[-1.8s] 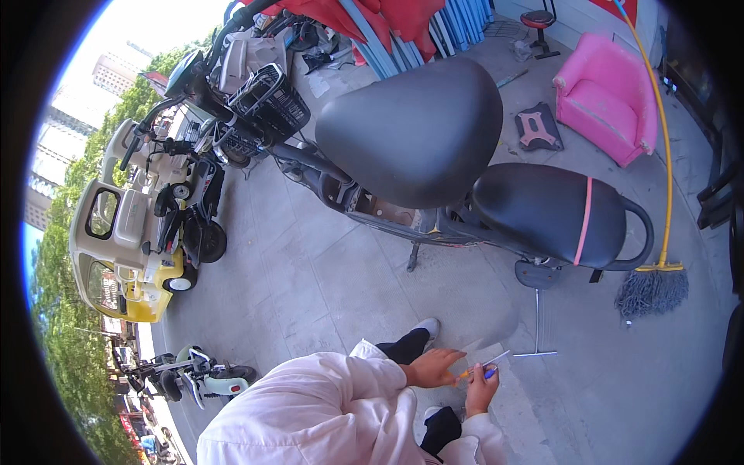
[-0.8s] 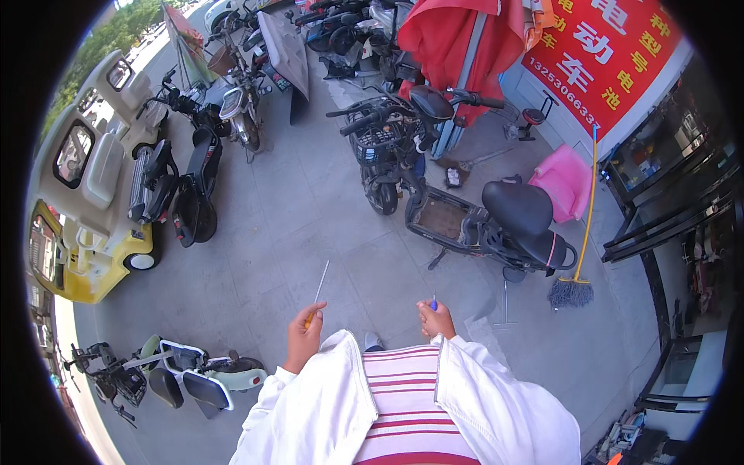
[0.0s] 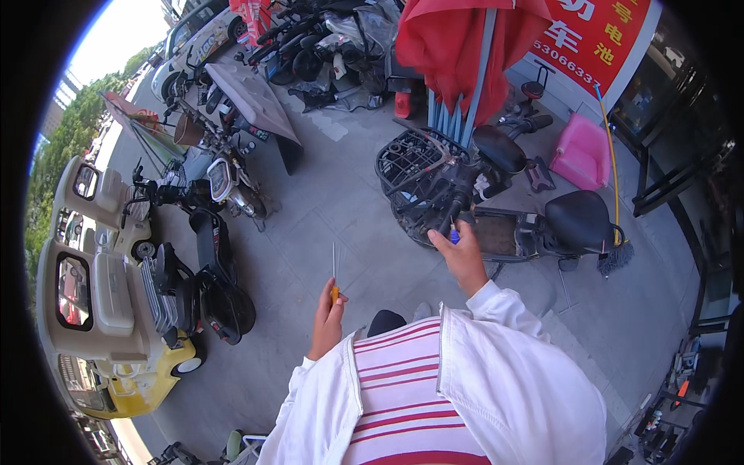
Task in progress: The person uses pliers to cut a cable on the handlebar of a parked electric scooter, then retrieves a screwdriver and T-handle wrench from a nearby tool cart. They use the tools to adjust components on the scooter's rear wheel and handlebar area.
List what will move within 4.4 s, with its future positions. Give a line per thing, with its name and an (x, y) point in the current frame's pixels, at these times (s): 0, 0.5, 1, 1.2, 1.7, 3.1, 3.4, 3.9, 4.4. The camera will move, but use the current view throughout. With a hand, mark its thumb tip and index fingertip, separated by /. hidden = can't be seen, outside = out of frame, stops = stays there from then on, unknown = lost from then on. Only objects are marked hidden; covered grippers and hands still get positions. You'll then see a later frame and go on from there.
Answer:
orange T-handle hex wrench: (335, 288) (381, 176) (398, 171) (395, 172) (386, 164) (386, 164) (386, 164) (388, 172) (383, 162)
blue T-handle hex wrench: (455, 236) (460, 247) (483, 286) (483, 284) (478, 268) (480, 247) (411, 196) (339, 172) (384, 171)
left hand: (340, 299)/(335, 283) (384, 192)/(383, 169) (394, 186)/(404, 170) (392, 188)/(402, 170) (411, 192)/(420, 178) (467, 202)/(477, 211) (418, 182)/(435, 204) (341, 167)/(349, 169) (381, 176)/(384, 165)
right hand: (435, 231)/(447, 220) (443, 240)/(457, 228) (467, 280)/(483, 272) (470, 276)/(484, 272) (472, 267)/(490, 259) (472, 240)/(488, 238) (413, 199)/(423, 187) (385, 177)/(389, 174) (379, 164)/(388, 161)

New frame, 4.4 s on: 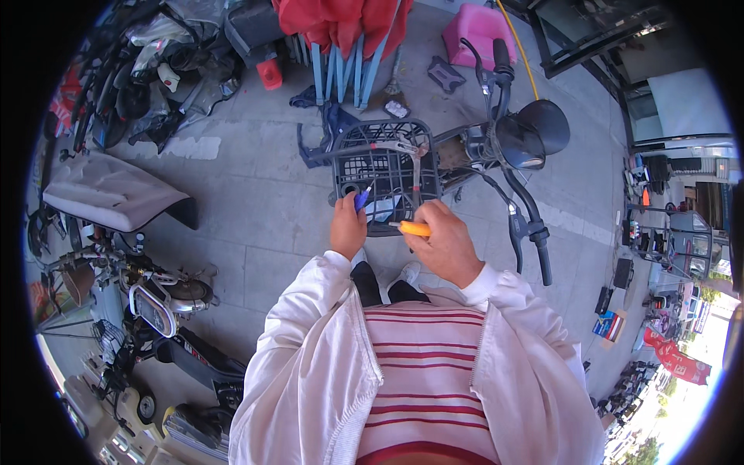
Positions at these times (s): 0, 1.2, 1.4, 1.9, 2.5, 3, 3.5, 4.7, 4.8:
orange T-handle hex wrench: (415, 228) (598, 221) (577, 223) (581, 189) (574, 185) (561, 208) (559, 206) (537, 206) (537, 206)
blue T-handle hex wrench: (362, 200) (380, 192) stops
left hand: (362, 210)/(354, 193) (510, 229)/(503, 224) (512, 221)/(504, 224) (513, 217)/(508, 228) (510, 222)/(506, 227) (514, 219)/(510, 225) (549, 202)/(535, 187) (517, 221)/(497, 214) (518, 220)/(500, 213)
right hand: (411, 233)/(421, 223) (601, 221)/(594, 214) (581, 219)/(571, 218) (589, 186)/(580, 179) (579, 183)/(571, 174) (566, 212)/(557, 205) (560, 214)/(566, 209) (538, 200)/(535, 200) (539, 200)/(534, 199)

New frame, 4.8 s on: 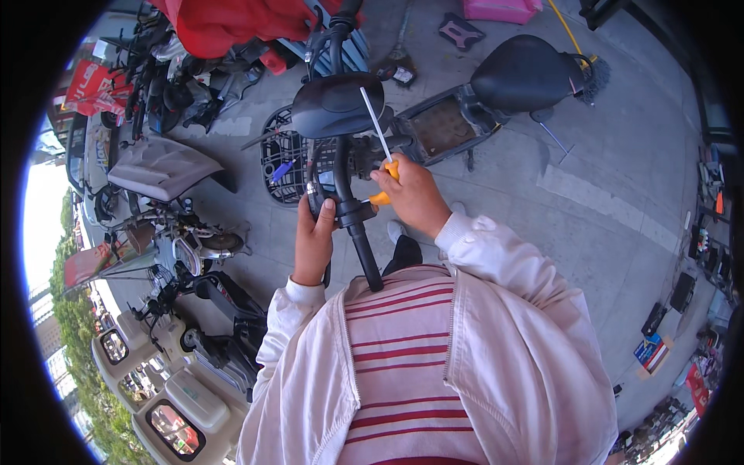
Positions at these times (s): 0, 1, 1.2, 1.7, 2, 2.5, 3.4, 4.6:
orange T-handle hex wrench: (389, 181) (385, 181) (384, 180) (393, 188) (394, 190) (356, 225) (408, 183) (415, 183)
left hand: (328, 201)/(325, 191) (332, 199)/(325, 191) (332, 203)/(317, 191) (365, 234)/(390, 251) (370, 223)/(388, 249) (363, 221)/(384, 250) (363, 227)/(382, 254) unknown
right hand: (375, 174)/(387, 172) (369, 169)/(381, 173) (361, 168)/(375, 171) (343, 68)/(342, 104) (347, 73)/(347, 107) (362, 219)/(387, 245) (412, 199)/(419, 193) (399, 109)/(400, 111)

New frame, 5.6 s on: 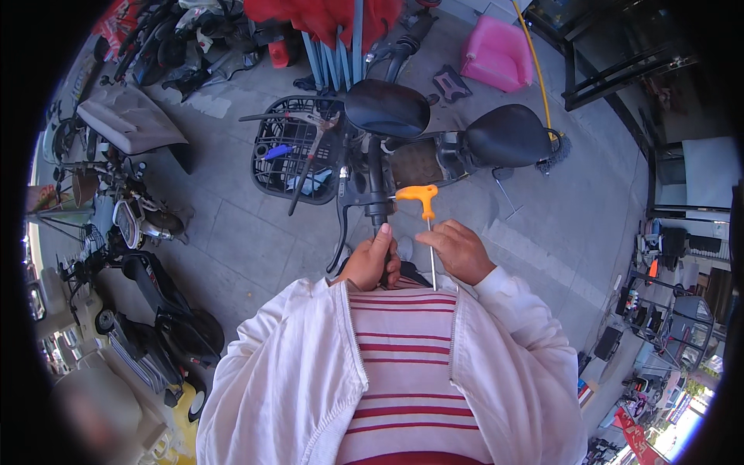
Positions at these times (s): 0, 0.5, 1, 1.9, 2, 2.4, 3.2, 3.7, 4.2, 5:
orange T-handle hex wrench: (423, 198) (414, 197) (411, 197) (419, 194) (433, 184) (392, 257) (400, 256) (397, 252) (390, 254) (396, 258)
left hand: (386, 223)/(394, 252) (380, 247)/(388, 254) (341, 186)/(345, 198) (342, 179)/(350, 195) (343, 179)/(351, 194) (343, 176)/(352, 191) (353, 176)/(367, 190) (363, 176)/(382, 193) (355, 173)/(353, 190) (283, 145)/(283, 131)
right hand: (433, 246)/(422, 236) (422, 219)/(417, 208) (420, 196)/(413, 188) (413, 205)/(418, 196) (426, 197)/(429, 189) (378, 263)/(385, 257) (383, 262)/(387, 262) (381, 260)/(385, 261) stops

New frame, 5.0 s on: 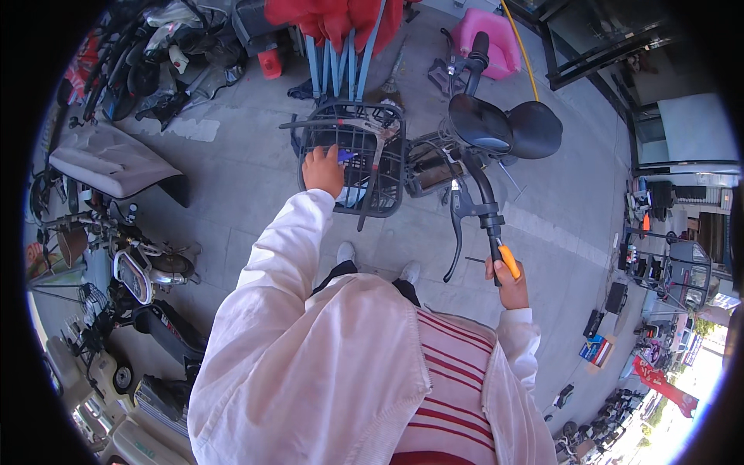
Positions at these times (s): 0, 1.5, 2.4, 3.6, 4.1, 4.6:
orange T-handle hex wrench: (508, 262) (510, 255) (508, 246) (548, 249) (332, 170) (341, 170)
blue T-handle hex wrench: (343, 156) (457, 229) (463, 227) (451, 231) (445, 233) (445, 233)
left hand: (341, 163)/(338, 146) (456, 238)/(440, 231) (462, 220)/(439, 230) (442, 224)/(436, 228) (334, 250)/(338, 259) (360, 203)/(361, 219)
right hand: (496, 263)/(491, 269) (505, 249)/(491, 261) (499, 245)/(489, 256) (528, 262)/(534, 236) (329, 181)/(340, 171) (371, 234)/(366, 236)

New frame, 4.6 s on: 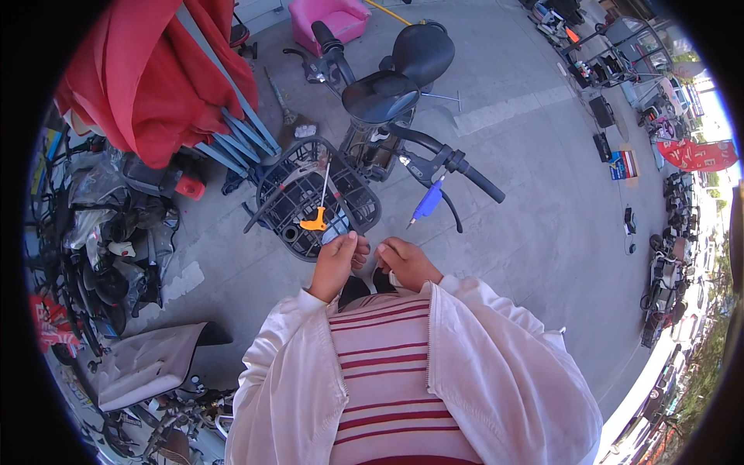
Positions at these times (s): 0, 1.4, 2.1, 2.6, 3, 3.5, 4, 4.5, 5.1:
blue T-handle hex wrench: (428, 202) (440, 198) (435, 193) (441, 194) (447, 195) (453, 199) (452, 202) (439, 201) (438, 190)
left hand: (351, 235)/(362, 243) (424, 206)/(429, 231) (398, 192)/(389, 214) (431, 152)/(425, 149) (446, 155)/(443, 150) (450, 155)/(445, 152) (450, 158)/(446, 151) (448, 222)/(433, 206) (448, 197)/(422, 198)
right hand: (379, 249)/(376, 252) (430, 194)/(425, 204) (431, 187)/(431, 205) (424, 196)/(428, 207) (431, 202)/(433, 209) (441, 206)/(441, 212) (443, 200)/(443, 209) (464, 189)/(460, 203) (467, 179)/(479, 179)

